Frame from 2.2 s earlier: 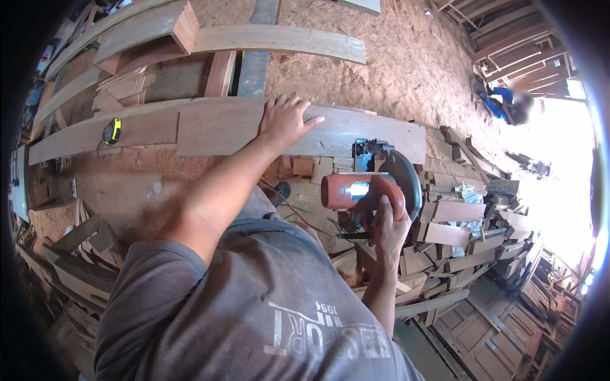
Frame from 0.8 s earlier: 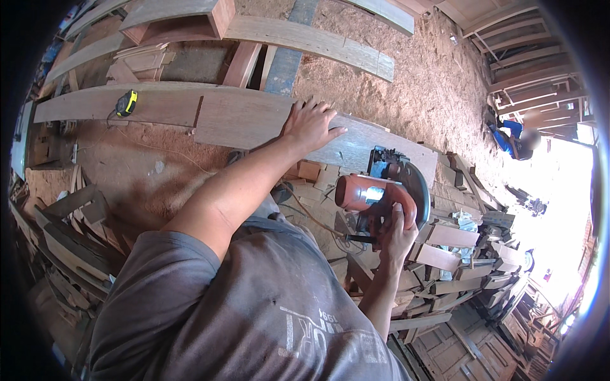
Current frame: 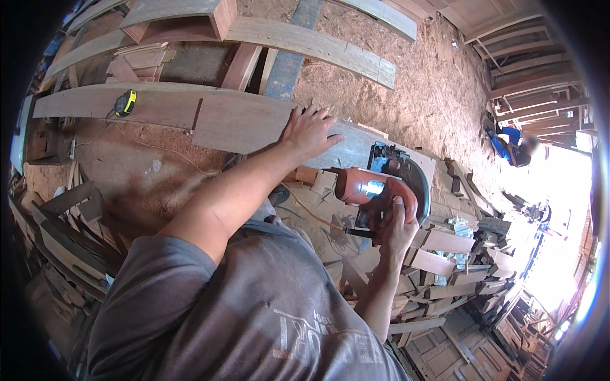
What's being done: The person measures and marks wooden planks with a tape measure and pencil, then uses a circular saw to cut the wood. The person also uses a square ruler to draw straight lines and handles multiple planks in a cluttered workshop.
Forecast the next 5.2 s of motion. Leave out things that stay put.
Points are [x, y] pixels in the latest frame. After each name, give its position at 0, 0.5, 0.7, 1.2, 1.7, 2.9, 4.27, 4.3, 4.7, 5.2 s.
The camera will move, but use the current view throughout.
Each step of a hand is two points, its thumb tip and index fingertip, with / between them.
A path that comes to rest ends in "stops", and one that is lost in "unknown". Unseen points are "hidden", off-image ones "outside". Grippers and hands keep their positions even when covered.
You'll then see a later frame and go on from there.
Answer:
red circular saw: [386, 190] [388, 183] [388, 178] [389, 168] [390, 157] [316, 234] [312, 222] stops
short reddish wooden plank: [319, 139] [319, 139] [319, 139] [316, 137] [311, 139] [327, 136] [319, 139] [317, 138] [311, 131] [309, 130]
left hand: [342, 139]/[333, 118] [343, 139]/[335, 120] [341, 139]/[334, 119] [342, 139]/[334, 120] [328, 140]/[333, 122] [319, 124]/[313, 109] [312, 152]/[326, 114] [308, 157]/[328, 117] [288, 164]/[326, 126] [277, 154]/[312, 116]
right hand: [399, 198]/[390, 204] [404, 188]/[392, 200] [404, 185]/[393, 197] [406, 174]/[396, 184] [409, 158]/[398, 166] [319, 227]/[319, 231] [295, 206]/[294, 202] [298, 211]/[296, 207] [281, 230]/[285, 228] [261, 206]/[270, 206]

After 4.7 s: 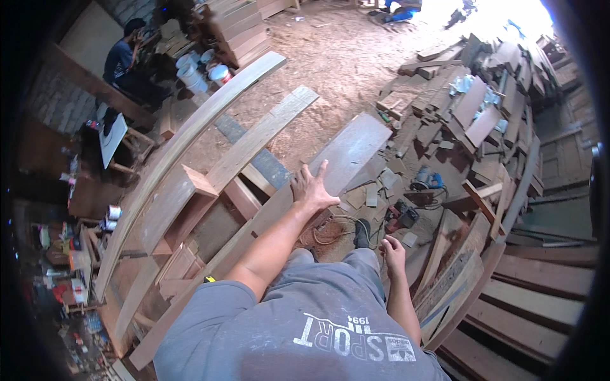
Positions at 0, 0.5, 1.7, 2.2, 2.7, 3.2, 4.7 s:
short reddish wooden plank: [322, 173] [316, 171] [428, 171] [445, 170] [446, 170] [437, 174] [454, 167]
left hand: [337, 202]/[324, 160] [324, 206]/[311, 166] [343, 245]/[342, 242] [340, 254]/[339, 252] [349, 255]/[346, 253] [348, 257]/[344, 252] [324, 277]/[328, 271]
right hand: [385, 240]/[385, 237] [355, 242]/[360, 237] [434, 182]/[436, 181] [456, 164]/[453, 166] [458, 166]/[456, 166] [449, 170]/[447, 170] [467, 163]/[463, 164]

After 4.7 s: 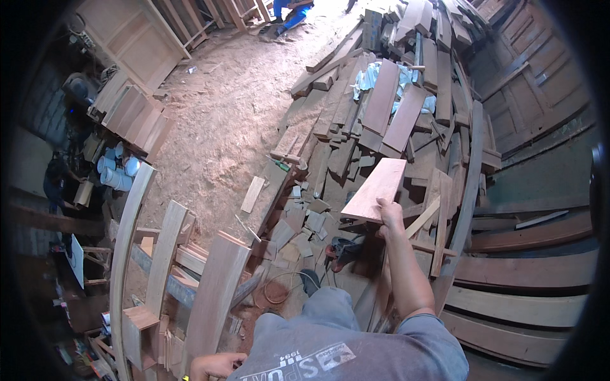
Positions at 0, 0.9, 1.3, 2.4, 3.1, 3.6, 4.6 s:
short reddish wooden plank: [376, 190] [418, 129] stops
short reddish wooden plank: [215, 291] [215, 291] [215, 291] [215, 291] [216, 298] [219, 294] [200, 302]
steel try square with black handle: hidden hidden [378, 373] [364, 380] [267, 283] [295, 252] [306, 240]
black pencil: hidden hidden hidden hidden [303, 304] [319, 269] [333, 263]
left hand: [245, 376]/[254, 364] [241, 337]/[234, 334] [229, 338]/[226, 338] [244, 364]/[247, 356] [217, 302]/[196, 291] [228, 299]/[200, 284] [201, 320]/[201, 317]
right hand: [379, 199]/[377, 199] [341, 259]/[341, 264] [431, 327]/[428, 322] outside/[370, 380] [289, 297]/[282, 290] [306, 261]/[299, 256] [320, 253]/[314, 246]

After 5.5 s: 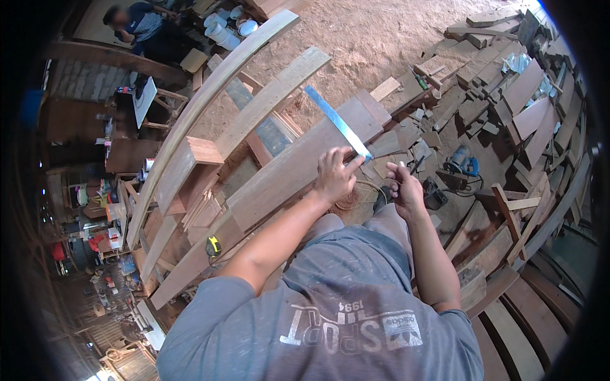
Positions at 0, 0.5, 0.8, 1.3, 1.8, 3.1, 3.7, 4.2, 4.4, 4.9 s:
steel try square with black handle: [345, 129] [347, 124] [346, 122] [347, 120] [334, 103] [256, 200] [255, 201] [254, 201] [254, 202] [265, 205]
black pencil: [412, 171] [427, 183] [427, 166] [397, 124] [356, 109] [282, 201] [285, 196] [285, 195] [284, 196] [238, 193]
left hand: [352, 174]/[362, 158] [354, 165]/[363, 149] [355, 165]/[363, 149] [357, 166]/[365, 150] [359, 166]/[367, 150] [277, 209]/[279, 208] [273, 204]/[275, 203] stops
right hand: [401, 163]/[388, 165] [418, 169]/[406, 172] [410, 154]/[404, 152] [379, 117]/[374, 113] [346, 107]/[345, 103] [293, 210]/[272, 211] [291, 203]/[277, 205] [290, 203]/[276, 206] [287, 203]/[275, 206] [251, 211]/[255, 208]

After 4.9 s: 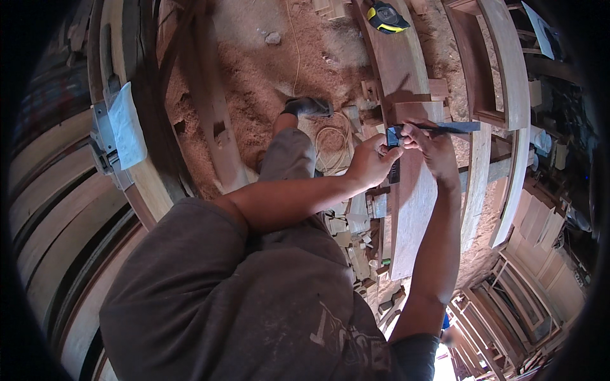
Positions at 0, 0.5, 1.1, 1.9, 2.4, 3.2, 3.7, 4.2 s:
short reddish wooden plank: [415, 190] [415, 190] [415, 190] [404, 285] [333, 326] [330, 352] stops
steel try square with black handle: [400, 132] [410, 131] [426, 126] [451, 273] [447, 270] [424, 239] [412, 246] [410, 247]
black pencil: [440, 130] [466, 121] [435, 179] [351, 288] hidden hidden [334, 266] [336, 285]
left hand: [399, 150]/[396, 147] [401, 152]/[394, 148] [393, 147]/[388, 148] [430, 260]/[433, 254] [432, 259]/[436, 252] [392, 239]/[407, 243] [376, 241]/[383, 255] [376, 238]/[384, 251]
right hand: [410, 126]/[406, 122] [442, 121]/[440, 121] [423, 163]/[433, 146] [353, 274]/[362, 292] [337, 314]/[326, 304] [362, 288]/[363, 284] [348, 263]/[347, 259] [354, 283]/[354, 271]

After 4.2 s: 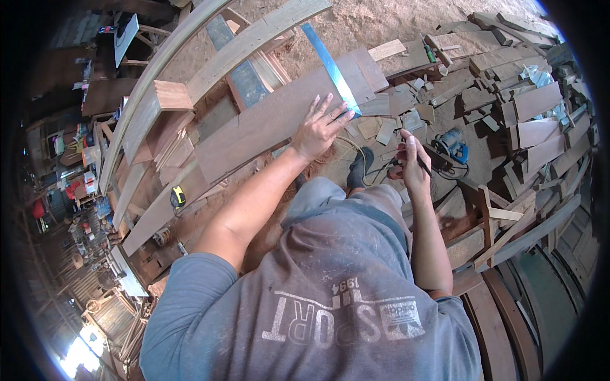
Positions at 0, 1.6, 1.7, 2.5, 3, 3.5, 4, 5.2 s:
steel try square with black handle: [337, 79] [316, 90] [303, 95] [228, 149] [223, 149] [221, 150] [221, 150] [229, 144]
black pencil: [419, 160] [439, 110] [438, 108] [262, 146] [262, 145] [261, 145] [261, 145] [234, 174]
left hand: [341, 127]/[352, 113] [315, 114]/[311, 98] [302, 112]/[295, 98] [253, 158]/[254, 156] [242, 155]/[244, 153] [239, 158]/[244, 155] [240, 157]/[243, 154] [246, 152]/[252, 153]
right hand: [410, 138]/[402, 134] [412, 94]/[407, 88] [412, 91]/[407, 86] [262, 153]/[246, 152] [265, 151]/[248, 154] [265, 152]/[248, 155] [262, 153]/[247, 153] [220, 137]/[218, 135]

